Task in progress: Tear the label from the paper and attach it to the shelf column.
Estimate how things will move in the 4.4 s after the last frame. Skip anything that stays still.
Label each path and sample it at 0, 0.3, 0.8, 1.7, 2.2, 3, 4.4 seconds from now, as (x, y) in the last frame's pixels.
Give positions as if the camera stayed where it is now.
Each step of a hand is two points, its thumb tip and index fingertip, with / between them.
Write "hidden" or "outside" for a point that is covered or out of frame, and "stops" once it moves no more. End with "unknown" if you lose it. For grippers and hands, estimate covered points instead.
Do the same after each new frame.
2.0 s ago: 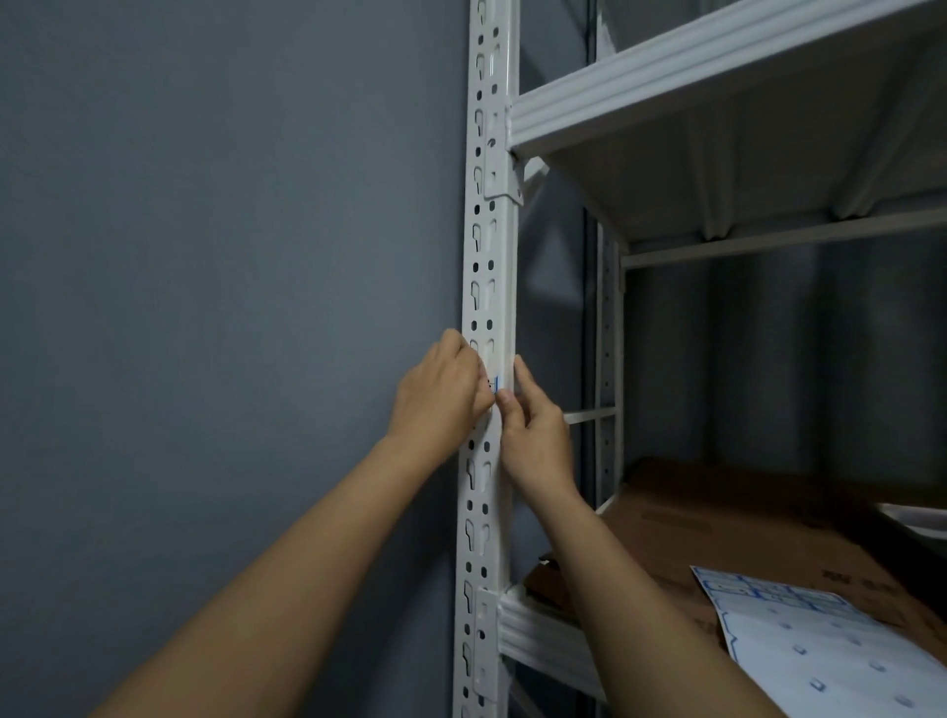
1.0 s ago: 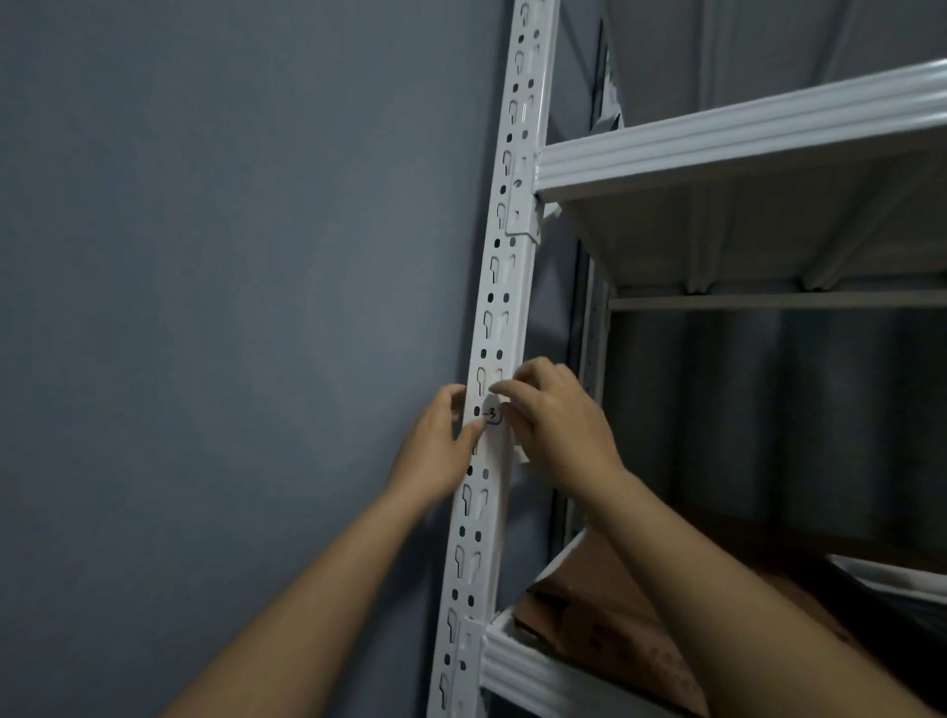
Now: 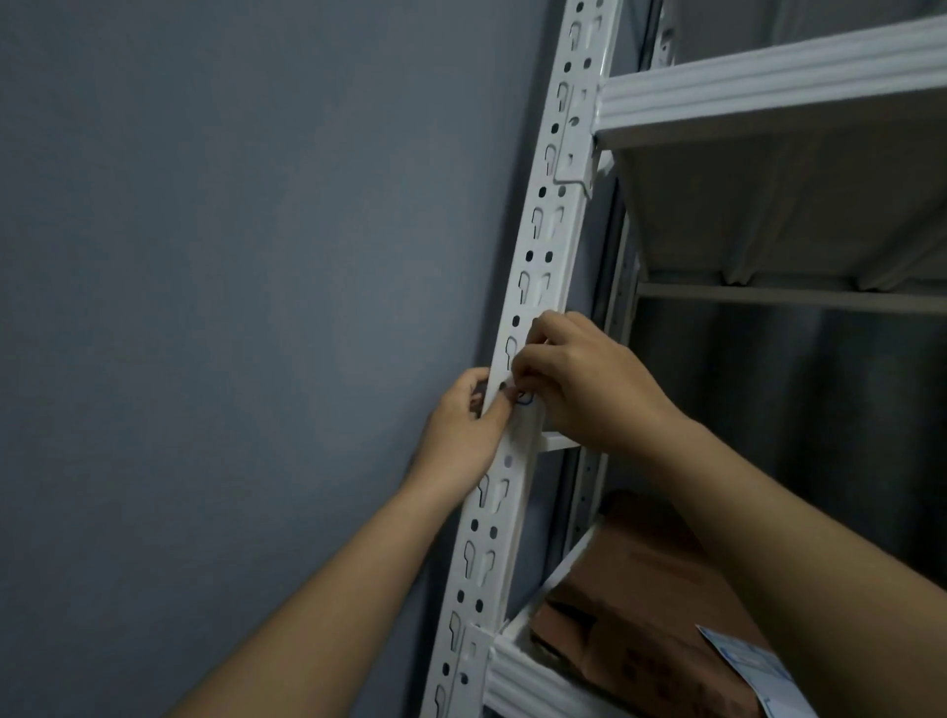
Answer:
tiny torn label scrap: hidden hidden hidden (587, 453) (681, 591) (663, 655) (860, 598)
left hand: (517, 375)/(516, 375) (512, 378)/(510, 368) (510, 381)/(509, 367) (585, 458)/(589, 453) (668, 581)/(704, 599) (659, 612)/(673, 659) (854, 579)/(882, 611)
right hand: (521, 376)/(509, 369) (521, 369)/(512, 364) (536, 380)/(527, 378) (593, 463)/(588, 452) (658, 580)/(656, 576) (691, 664)/(660, 660) (872, 608)/(855, 608)

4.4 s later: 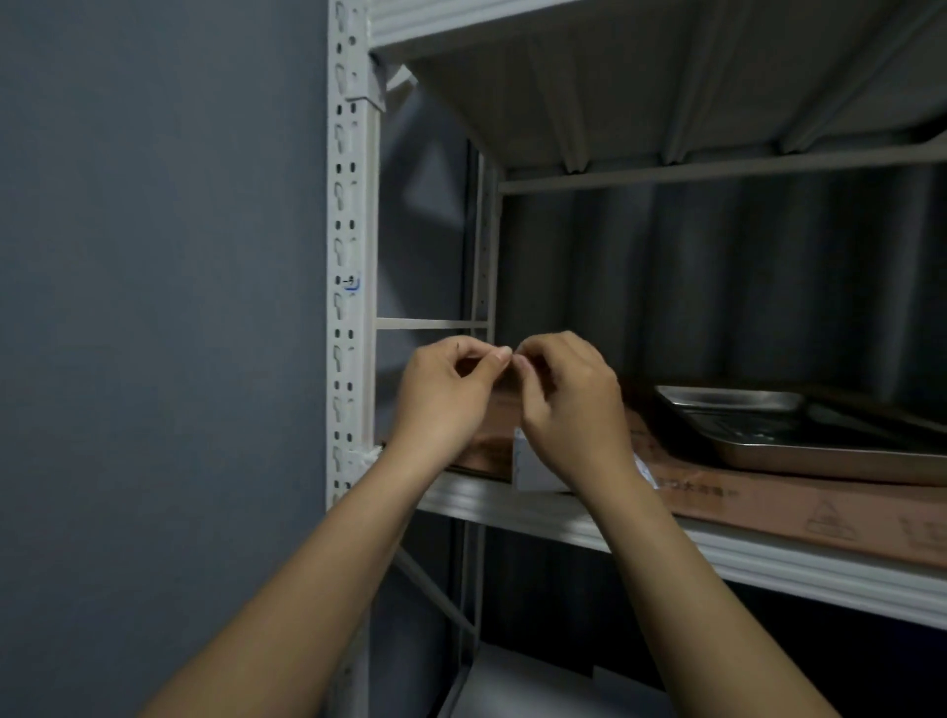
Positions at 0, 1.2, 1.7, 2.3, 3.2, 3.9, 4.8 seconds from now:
tiny torn label scrap: (513, 352) (598, 358) hidden hidden hidden hidden hidden
left hand: (507, 342)/(515, 354) (559, 330)/(539, 330) (333, 311)/(317, 289) (341, 276)/(338, 258) (363, 276)/(353, 273) (363, 281)/(356, 279) (366, 299)/(317, 245)
right hand: (522, 357)/(519, 361) (597, 355)/(597, 357) (363, 283)/(365, 267) (364, 278)/(355, 252) (372, 280)/(371, 248) (372, 282)/(375, 253) (372, 289)/(372, 262)

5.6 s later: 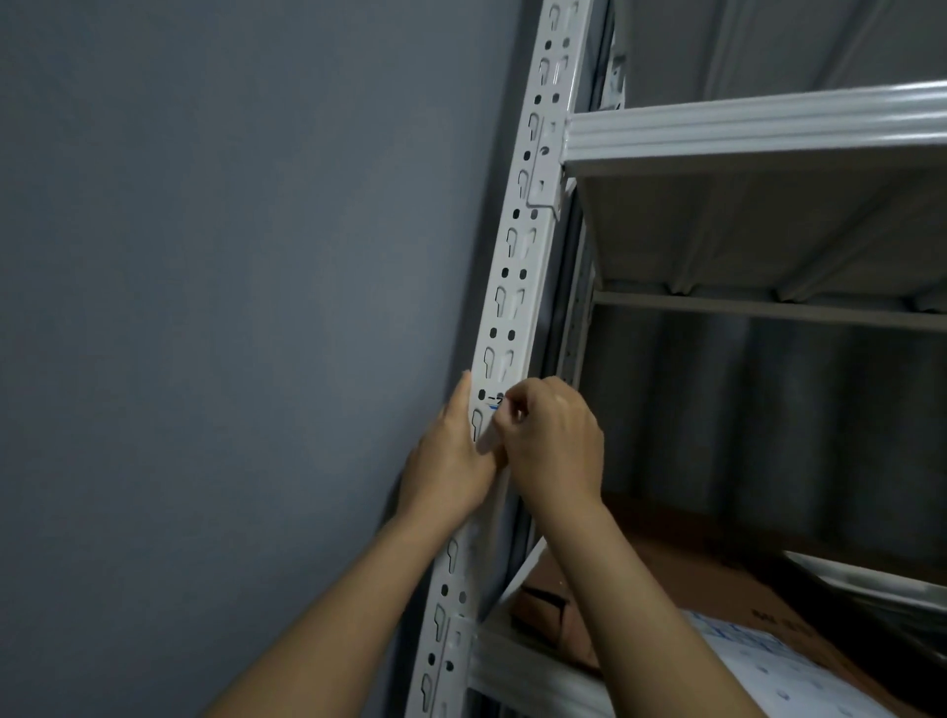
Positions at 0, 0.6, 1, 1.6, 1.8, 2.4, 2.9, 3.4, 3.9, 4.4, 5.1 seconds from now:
tiny torn label scrap: hidden hidden hidden hidden hidden hidden (515, 422) (520, 463) (556, 492) (583, 493) (839, 541)
left hand: (513, 417)/(481, 363) (522, 431)/(467, 359) (525, 427)/(487, 364) (495, 384)/(481, 373) (495, 384)/(481, 373) (475, 412)/(478, 384) (496, 410)/(509, 410) (523, 434)/(530, 458) (548, 473)/(569, 487) (578, 487)/(590, 508) (803, 509)/(825, 531)
right hand: (509, 393)/(513, 398) (516, 400)/(513, 391) (504, 397)/(510, 398) (499, 397)/(503, 398) (498, 395)/(502, 398) (497, 418)/(497, 420) (524, 424)/(524, 420) (528, 464)/(518, 456) (561, 500)/(558, 486) (587, 491)/(586, 477) (849, 533)/(876, 492)

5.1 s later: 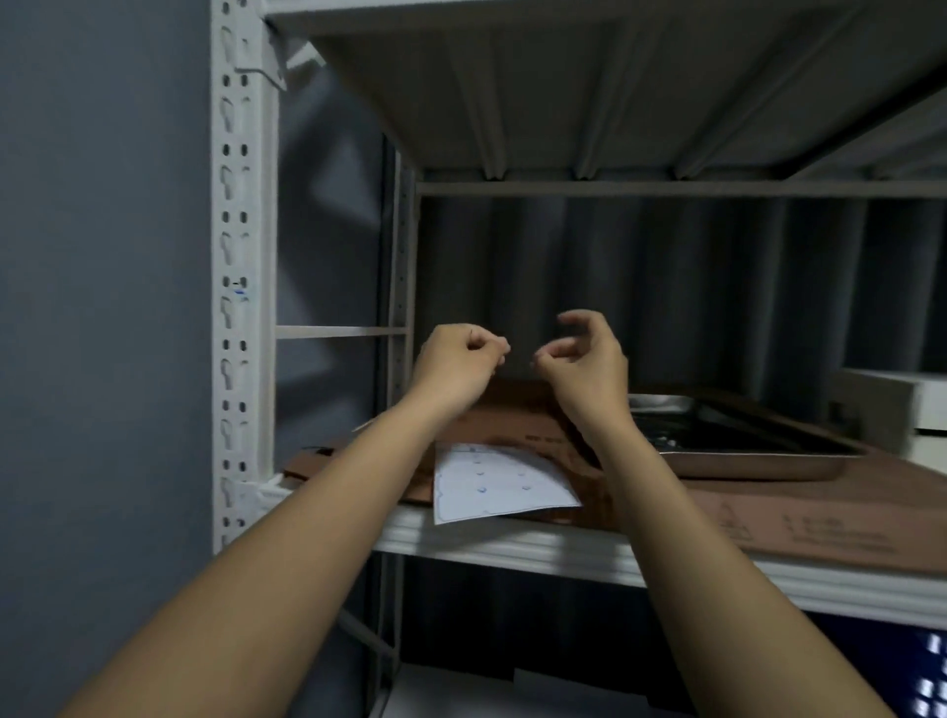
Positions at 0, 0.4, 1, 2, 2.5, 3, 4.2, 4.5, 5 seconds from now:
left hand: (502, 339)/(515, 352) (567, 377)/(571, 395) (357, 294)/(344, 293) (223, 293)/(225, 287) (228, 288)/(229, 286) (229, 290)/(228, 293) (228, 291)/(227, 291) (224, 290)/(225, 290) (227, 287)/(231, 285)
right hand: (543, 353)/(558, 318) (648, 398)/(645, 373) (391, 329)/(389, 318) (253, 291)/(258, 262) (256, 289)/(264, 261) stops

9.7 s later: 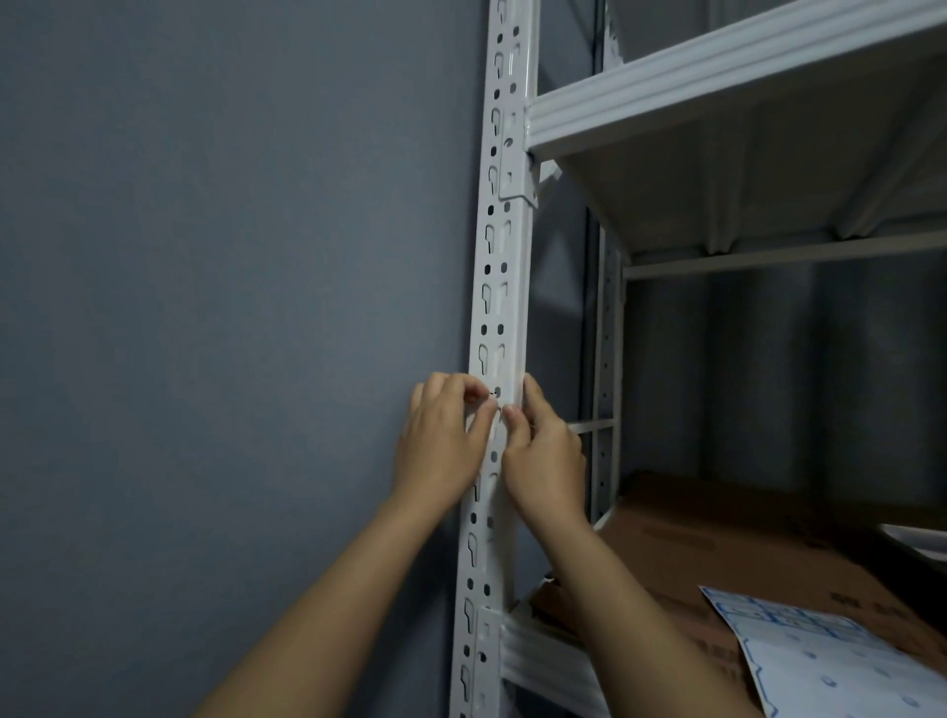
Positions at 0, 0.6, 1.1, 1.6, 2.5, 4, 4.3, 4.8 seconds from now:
small blue and white label sticker: (494, 398) (494, 398) (494, 398) (494, 398) (494, 398) (494, 402) (493, 404) (470, 399)
left hand: (490, 398)/(487, 396) (477, 394)/(483, 398) (487, 393)/(489, 393) (480, 393)/(479, 402) (482, 397)/(484, 401) (485, 399)/(470, 410) (484, 396)/(475, 395) (466, 398)/(467, 406)
right hand: (506, 404)/(523, 371) (508, 406)/(526, 371) (506, 405)/(523, 373) (509, 407)/(523, 376) (488, 420)/(523, 373) (497, 420)/(528, 374) (496, 422)/(524, 373) (487, 422)/(518, 371)

